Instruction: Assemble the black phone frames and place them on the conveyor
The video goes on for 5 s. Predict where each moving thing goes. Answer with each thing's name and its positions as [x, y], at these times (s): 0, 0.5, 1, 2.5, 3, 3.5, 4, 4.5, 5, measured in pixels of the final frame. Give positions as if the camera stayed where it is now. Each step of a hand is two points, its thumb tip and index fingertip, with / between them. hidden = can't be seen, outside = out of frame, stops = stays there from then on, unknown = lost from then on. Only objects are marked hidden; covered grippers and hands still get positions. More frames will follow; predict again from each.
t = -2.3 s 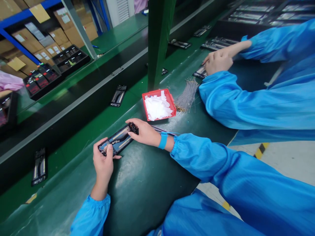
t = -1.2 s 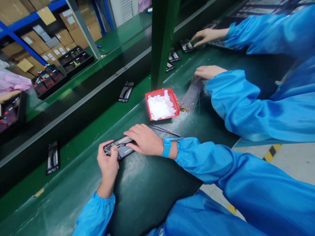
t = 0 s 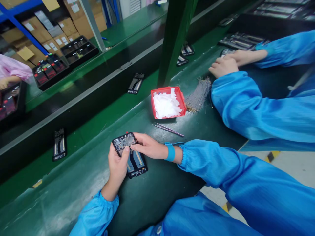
black phone frame: [130, 155] [130, 156] [118, 137] [86, 102] stops
black phone frame: [60, 144] [60, 144] [60, 144] [123, 138] [116, 133] [116, 136] [126, 139] [127, 137] [128, 140]
left hand: [127, 145]/[124, 140] [127, 145]/[123, 142] [118, 139]/[118, 133] [123, 146]/[123, 143] [120, 141]/[119, 137] [118, 140]/[113, 133] [121, 140]/[115, 134] [126, 142]/[116, 132] [128, 144]/[122, 136]
right hand: [130, 147]/[127, 144] [129, 146]/[129, 146] [129, 135]/[125, 130] [130, 140]/[137, 141] [129, 144]/[130, 145] [157, 106]/[150, 97] [137, 133]/[133, 133] [130, 143]/[126, 141] [129, 143]/[126, 141]

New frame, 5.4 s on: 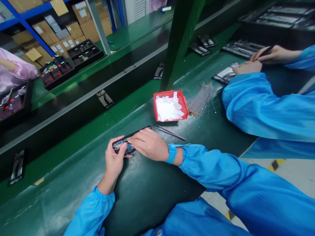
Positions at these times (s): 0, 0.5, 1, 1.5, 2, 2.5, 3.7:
black phone frame: [129, 142] [122, 137] [124, 135] [128, 137] [131, 140] [124, 141] [131, 155]
left hand: [127, 143]/[122, 137] [118, 138]/[114, 134] [117, 138]/[113, 133] [125, 143]/[118, 138] [128, 146]/[121, 141] [120, 139]/[115, 138] [129, 145]/[125, 140]
right hand: [132, 144]/[127, 141] [135, 138]/[129, 132] [139, 130]/[135, 120] [130, 138]/[135, 120] [128, 143]/[132, 124] [132, 139]/[131, 128] [130, 147]/[126, 141]

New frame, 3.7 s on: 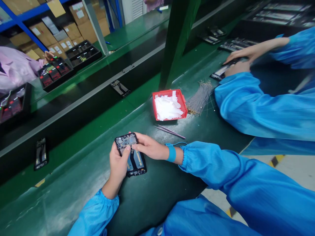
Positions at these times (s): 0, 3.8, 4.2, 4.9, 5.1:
black phone frame: [131, 155] [106, 111] stops
black phone frame: [41, 154] [121, 136] [121, 138] [116, 142] [112, 142]
right hand: [130, 148]/[125, 141] [126, 148]/[127, 146] [129, 151]/[128, 150] [167, 104]/[161, 99] [134, 150]/[125, 150]

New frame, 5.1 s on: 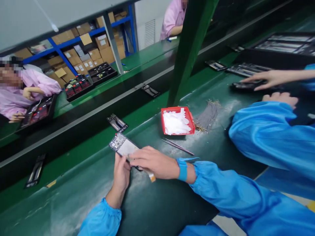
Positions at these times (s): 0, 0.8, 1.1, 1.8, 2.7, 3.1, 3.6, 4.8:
black phone frame: [125, 148] [135, 155] [136, 154] [135, 155] [135, 154] stops
left hand: [124, 153]/[123, 145] [134, 156]/[127, 149] [136, 157]/[130, 149] [135, 156]/[130, 149] [136, 157]/[129, 148] [135, 156]/[130, 149] [134, 155]/[130, 150] [135, 158]/[127, 153]
right hand: [142, 160]/[133, 158] [138, 157]/[136, 153] [139, 157]/[136, 154] [139, 156]/[136, 154] [138, 155]/[136, 153] [138, 156]/[136, 154] [139, 155]/[135, 153] [134, 155]/[140, 135]

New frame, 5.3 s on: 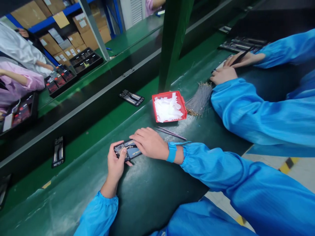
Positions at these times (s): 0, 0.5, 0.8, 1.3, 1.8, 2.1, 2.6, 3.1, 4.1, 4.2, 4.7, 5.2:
black phone frame: [129, 149] [128, 158] [125, 160] [121, 160] [116, 157] [115, 139] [98, 115] stops
black phone frame: [58, 151] [58, 151] [58, 151] [58, 151] [58, 151] [58, 151] [64, 146] [73, 139] [116, 142] [116, 142] [116, 144] [116, 147]
left hand: [126, 147]/[122, 142] [132, 150]/[126, 142] [130, 151]/[125, 145] [130, 151]/[126, 148] [119, 146]/[116, 142] [122, 146]/[120, 138] [89, 139]/[80, 134] [95, 142]/[83, 140] [119, 145]/[116, 139] [121, 145]/[117, 140] [120, 145]/[116, 140] [120, 145]/[116, 138]
right hand: [134, 140]/[130, 138] [130, 148]/[131, 143] [130, 151]/[129, 148] [130, 153]/[130, 150] [130, 153]/[124, 146] [131, 142]/[128, 133] [127, 149]/[127, 144] [128, 148]/[125, 148] [129, 152]/[127, 149] [129, 151]/[129, 149] [130, 146]/[131, 146] [165, 98]/[161, 98]

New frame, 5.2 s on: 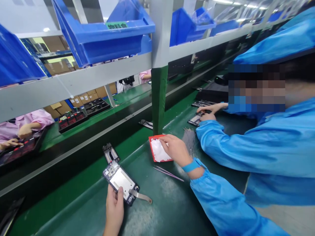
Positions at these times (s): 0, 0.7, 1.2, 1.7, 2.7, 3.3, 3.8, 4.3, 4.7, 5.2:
black phone frame: [121, 183] [126, 183] [130, 184] [130, 185] [131, 184] [128, 176] [132, 176] [135, 179] [132, 188] [134, 195]
left hand: [121, 185]/[117, 177] [121, 185]/[114, 179] [129, 188]/[121, 181] [131, 191]/[124, 180] [130, 188]/[124, 180] [118, 180]/[114, 176] [123, 185]/[117, 179] [128, 189]/[121, 184] [128, 186]/[125, 181] [132, 189]/[126, 180]
right hand: [161, 140]/[159, 140] [139, 185]/[135, 184] [135, 187]/[128, 183] [135, 188]/[135, 188] [135, 188]/[133, 186] [140, 174]/[136, 163] [135, 175]/[136, 159] [128, 186]/[133, 164] [136, 182]/[134, 179] [131, 188]/[130, 181]

